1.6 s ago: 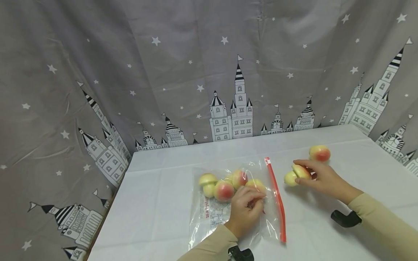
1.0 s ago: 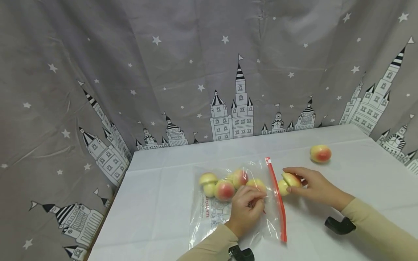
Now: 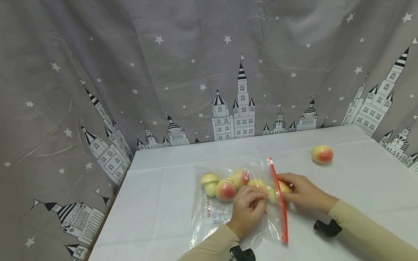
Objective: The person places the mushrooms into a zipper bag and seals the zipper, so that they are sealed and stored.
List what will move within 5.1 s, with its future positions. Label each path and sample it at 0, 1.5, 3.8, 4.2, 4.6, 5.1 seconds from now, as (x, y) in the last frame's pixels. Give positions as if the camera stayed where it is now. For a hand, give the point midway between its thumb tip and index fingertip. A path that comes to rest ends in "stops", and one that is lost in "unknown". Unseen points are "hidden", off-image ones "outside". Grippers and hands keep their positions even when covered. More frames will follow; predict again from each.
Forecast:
yellow toy mushroom: (280, 191) hidden hidden hidden (253, 197) (253, 197)

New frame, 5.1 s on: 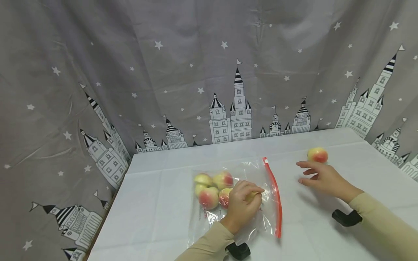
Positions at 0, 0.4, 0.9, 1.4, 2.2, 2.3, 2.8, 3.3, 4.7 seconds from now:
yellow and red toy peach: (317, 156) (317, 156) (317, 156) (316, 156) (315, 155) (315, 155) (306, 156) (292, 163) (284, 183)
right hand: (289, 172) (300, 160) (307, 147) (306, 149) (304, 151) (304, 151) (294, 153) (281, 162) (270, 183)

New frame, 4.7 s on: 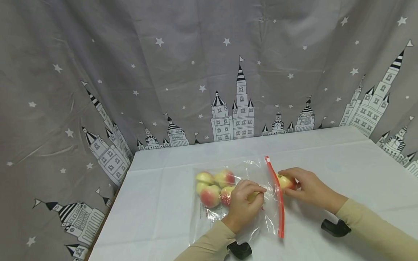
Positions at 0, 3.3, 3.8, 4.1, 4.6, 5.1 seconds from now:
yellow and red toy peach: (287, 183) hidden hidden hidden hidden (261, 190)
left hand: (255, 191) (255, 190) (255, 190) (256, 191) (257, 191) (256, 180)

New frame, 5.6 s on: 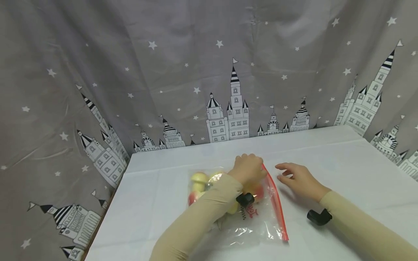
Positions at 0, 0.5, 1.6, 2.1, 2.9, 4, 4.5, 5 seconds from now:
left hand: (255, 172) (256, 169) (251, 173) (250, 175) (251, 176) (250, 175) (254, 178) (253, 182)
right hand: (268, 171) (261, 161) (253, 166) (252, 167) (252, 167) (256, 174) (257, 178) (258, 178)

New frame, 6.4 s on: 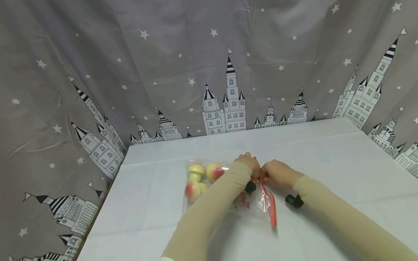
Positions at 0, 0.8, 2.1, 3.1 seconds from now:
right hand: (254, 180) (254, 184) (256, 188) (259, 199)

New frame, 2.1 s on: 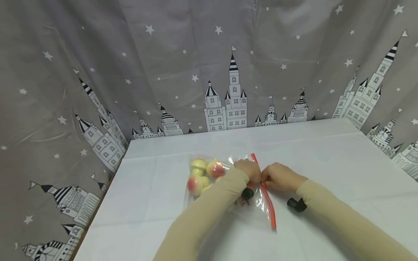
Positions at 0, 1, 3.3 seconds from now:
right hand: (256, 184) (259, 195) unknown

